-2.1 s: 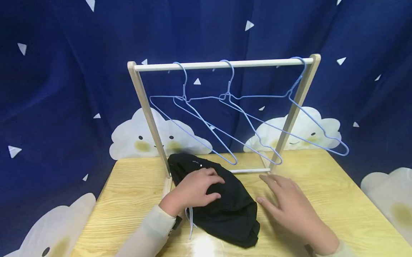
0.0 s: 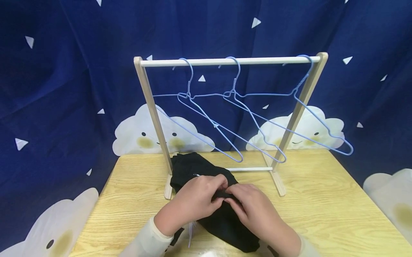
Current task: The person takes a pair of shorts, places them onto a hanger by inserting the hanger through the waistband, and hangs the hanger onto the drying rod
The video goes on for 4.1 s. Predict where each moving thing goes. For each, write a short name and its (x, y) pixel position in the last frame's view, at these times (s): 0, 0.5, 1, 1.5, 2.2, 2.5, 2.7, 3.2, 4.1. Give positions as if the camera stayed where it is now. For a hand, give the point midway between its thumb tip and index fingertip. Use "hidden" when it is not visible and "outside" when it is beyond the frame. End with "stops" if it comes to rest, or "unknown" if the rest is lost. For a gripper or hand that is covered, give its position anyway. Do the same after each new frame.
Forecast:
black shorts with white drawstring: (220, 210) (223, 209) (226, 207) (232, 202) (241, 196) (240, 195) (239, 196) (228, 203) (209, 212)
left hand: (225, 192) (225, 191) (220, 188) (212, 180) (191, 173) (185, 164) (181, 164) (174, 171) (177, 174)
right hand: (226, 197) (234, 191) (245, 187) (262, 179) (286, 167) (289, 165) (290, 166) (282, 176) (243, 203)

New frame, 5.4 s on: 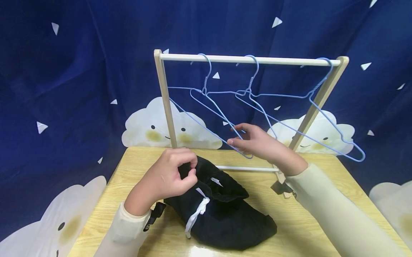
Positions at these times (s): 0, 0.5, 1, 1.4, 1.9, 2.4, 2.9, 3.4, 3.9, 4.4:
black shorts with white drawstring: (219, 208) (219, 209) (219, 209) (219, 208) (217, 205) (210, 203) (207, 202) (206, 203) (210, 208) (208, 209)
light blue wire hanger: (205, 94) (205, 95) (213, 78) (237, 85) (271, 133) (276, 164) (278, 175) (278, 185) (269, 184) (247, 180)
left hand: (194, 172) (195, 172) (193, 171) (191, 170) (188, 167) (182, 164) (178, 161) (185, 161) (203, 171) (212, 176)
right hand: (231, 135) (231, 144) (238, 137) (255, 148) (283, 192) (288, 217) (291, 224) (294, 231) (290, 230) (279, 224)

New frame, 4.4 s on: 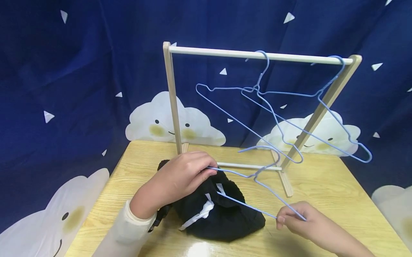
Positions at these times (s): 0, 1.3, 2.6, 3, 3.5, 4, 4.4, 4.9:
black shorts with white drawstring: (214, 206) (210, 206) (215, 203) (226, 207) (229, 209) stops
light blue wire hanger: (254, 178) (213, 175) (201, 164) (207, 166) (206, 168) (210, 169) (211, 169) (219, 175)
left hand: (218, 172) (210, 180) (205, 168) (207, 173) (204, 176) (210, 176) (212, 175) (217, 182)
right hand: (283, 223) (239, 200) (262, 200) (287, 198) (295, 193) (282, 186) (281, 189) (268, 201)

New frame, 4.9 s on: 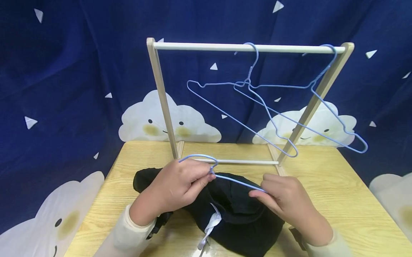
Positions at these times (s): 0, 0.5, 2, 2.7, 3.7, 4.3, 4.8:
black shorts with white drawstring: (220, 211) (222, 212) (234, 215) (238, 215) (236, 215) (241, 216) (240, 210)
light blue wire hanger: (212, 174) (225, 185) (257, 190) (270, 187) (248, 157) (248, 157) (247, 153)
left hand: (210, 181) (223, 191) (224, 190) (216, 183) (195, 161) (200, 164) (202, 149)
right hand: (262, 198) (250, 200) (262, 196) (275, 192) (287, 195) (291, 194) (290, 191)

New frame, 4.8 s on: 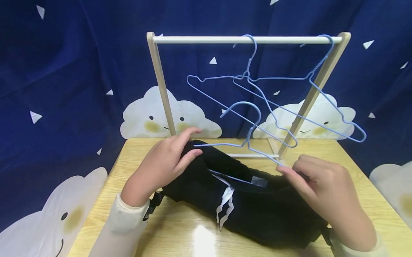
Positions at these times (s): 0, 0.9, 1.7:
black shorts with white drawstring: (241, 198) (247, 138) (222, 140)
light blue wire hanger: (247, 144) (238, 67) (205, 75)
right hand: (289, 179) (280, 106) (234, 104)

